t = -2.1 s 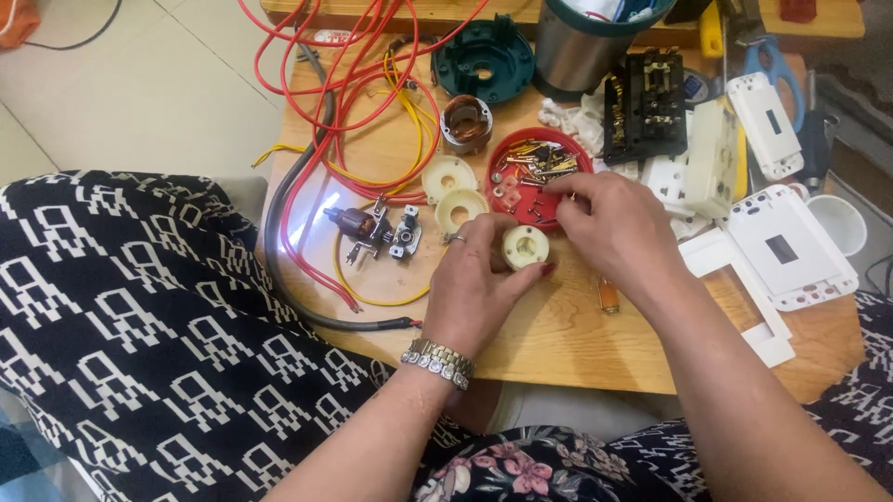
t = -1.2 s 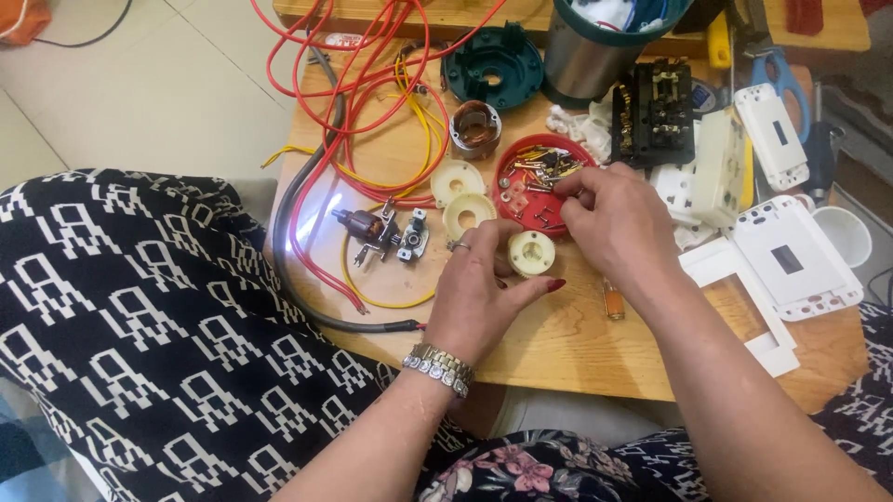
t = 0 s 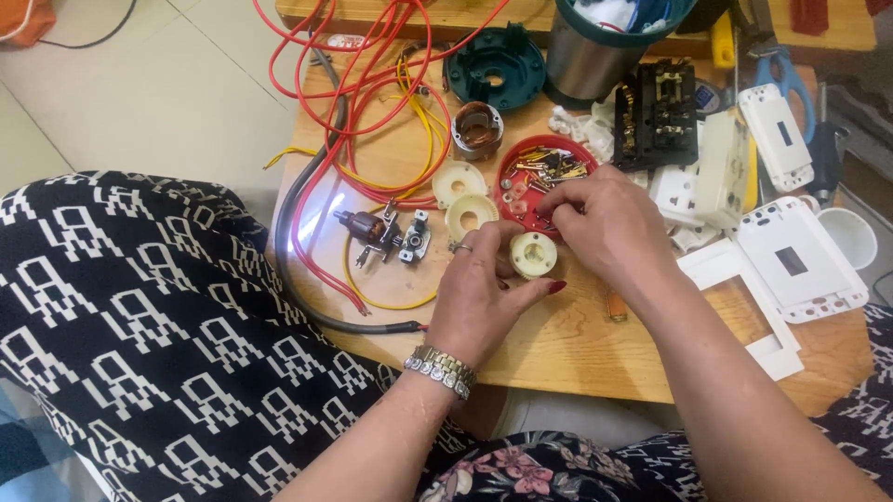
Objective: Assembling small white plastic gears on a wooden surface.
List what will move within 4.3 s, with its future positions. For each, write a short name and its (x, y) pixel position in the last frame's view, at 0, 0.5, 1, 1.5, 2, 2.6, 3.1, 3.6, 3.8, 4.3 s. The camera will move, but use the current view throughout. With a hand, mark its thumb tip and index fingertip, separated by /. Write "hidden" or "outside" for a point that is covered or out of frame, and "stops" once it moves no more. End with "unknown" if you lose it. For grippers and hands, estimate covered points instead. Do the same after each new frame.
right hand: (566, 211)/(543, 212) (574, 214)/(548, 211) (599, 223)/(565, 231) (606, 219)/(569, 226) (603, 214)/(569, 220) (600, 221)/(577, 210) (596, 222)/(558, 218) (572, 212)/(561, 201) (561, 205)/(556, 199) (550, 205)/(553, 199)

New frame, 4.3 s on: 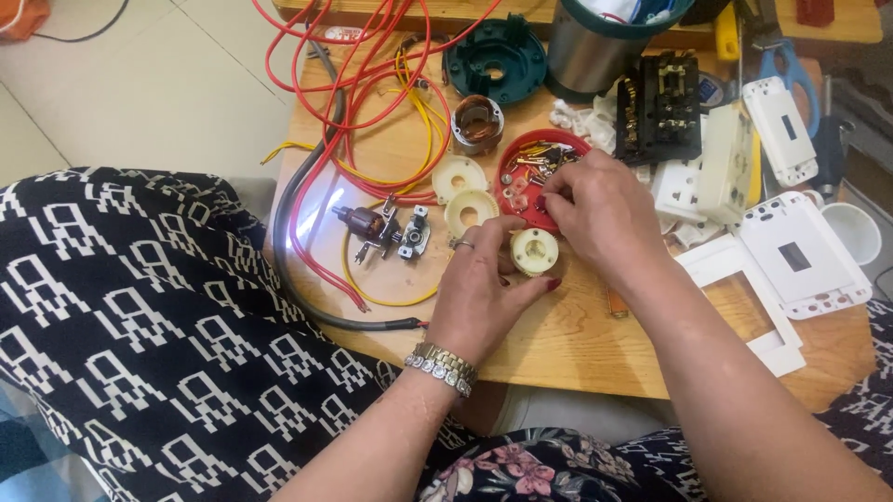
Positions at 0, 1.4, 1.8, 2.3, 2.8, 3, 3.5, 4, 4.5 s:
right hand: (550, 201)/(553, 196) (576, 231)/(572, 222) (548, 211)/(546, 204) (556, 203)/(555, 199) (557, 202)/(558, 200) (565, 198)/(567, 194) (579, 245)/(575, 239) (572, 258)/(568, 254) (575, 277)/(562, 244)

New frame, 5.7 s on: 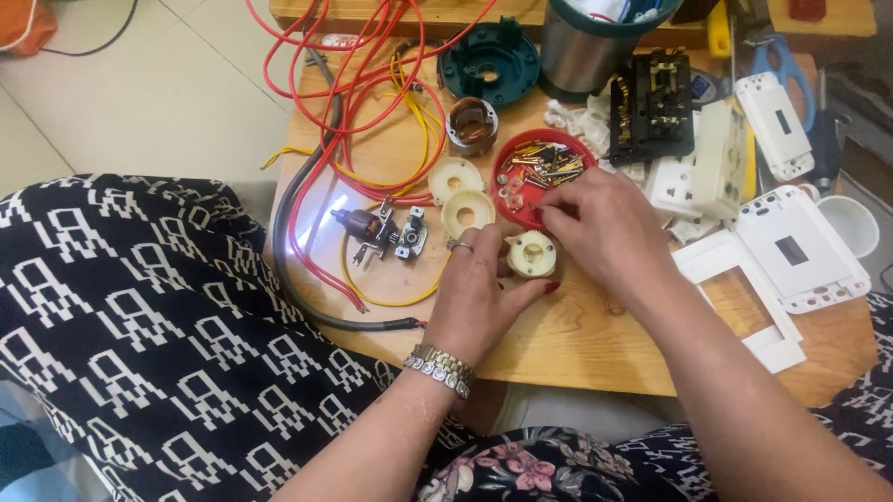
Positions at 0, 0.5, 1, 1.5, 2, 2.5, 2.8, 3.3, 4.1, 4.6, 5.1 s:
small metal screw: hidden hidden (560, 235) (558, 260) (549, 271) (546, 270) (547, 273) (545, 275) (538, 271) (530, 269) hidden
left hand: (549, 287)/(521, 233) (542, 285)/(523, 239) (546, 286)/(528, 229) (545, 286)/(527, 231) (545, 285)/(528, 236) (548, 283)/(527, 239) (547, 283)/(526, 236) (545, 282)/(527, 237) (532, 286)/(522, 234) (524, 283)/(515, 236) (532, 287)/(518, 233)
right hand: (547, 215)/(548, 210) (539, 215)/(541, 221) (576, 240)/(577, 241) (573, 272)/(569, 272) (561, 282)/(561, 284) (554, 280)/(563, 288) (567, 277)/(570, 287) (557, 285)/(564, 292) (550, 282)/(567, 275) (542, 278)/(560, 277) (577, 246)/(579, 243)

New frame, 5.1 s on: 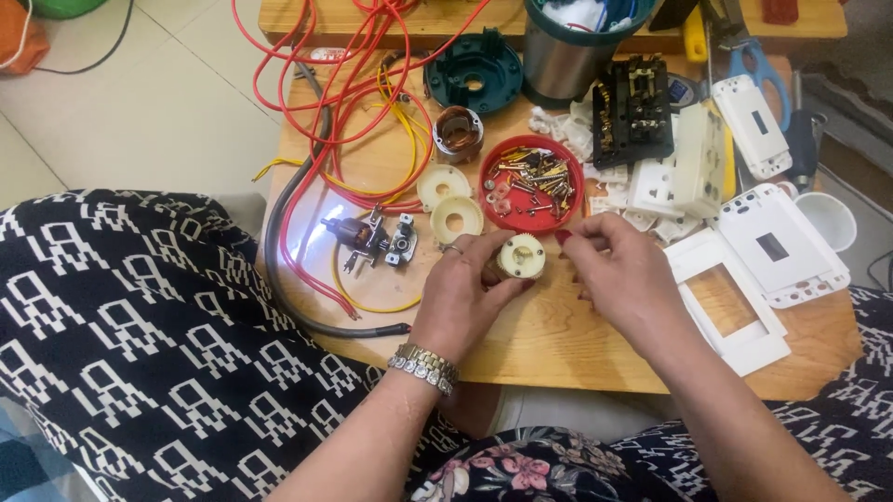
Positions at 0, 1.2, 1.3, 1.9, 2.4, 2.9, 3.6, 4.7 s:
left hand: (525, 289)/(510, 237) (507, 265)/(504, 238) (507, 264)/(504, 240) (504, 253)/(506, 244) (504, 257)/(507, 248) (495, 249)/(503, 248) (509, 258)/(510, 250) (509, 258)/(506, 251)
right hand: (567, 248)/(570, 244) (565, 285)/(538, 246) (567, 284)/(539, 244) (558, 288)/(530, 250) (551, 295)/(527, 254) stops

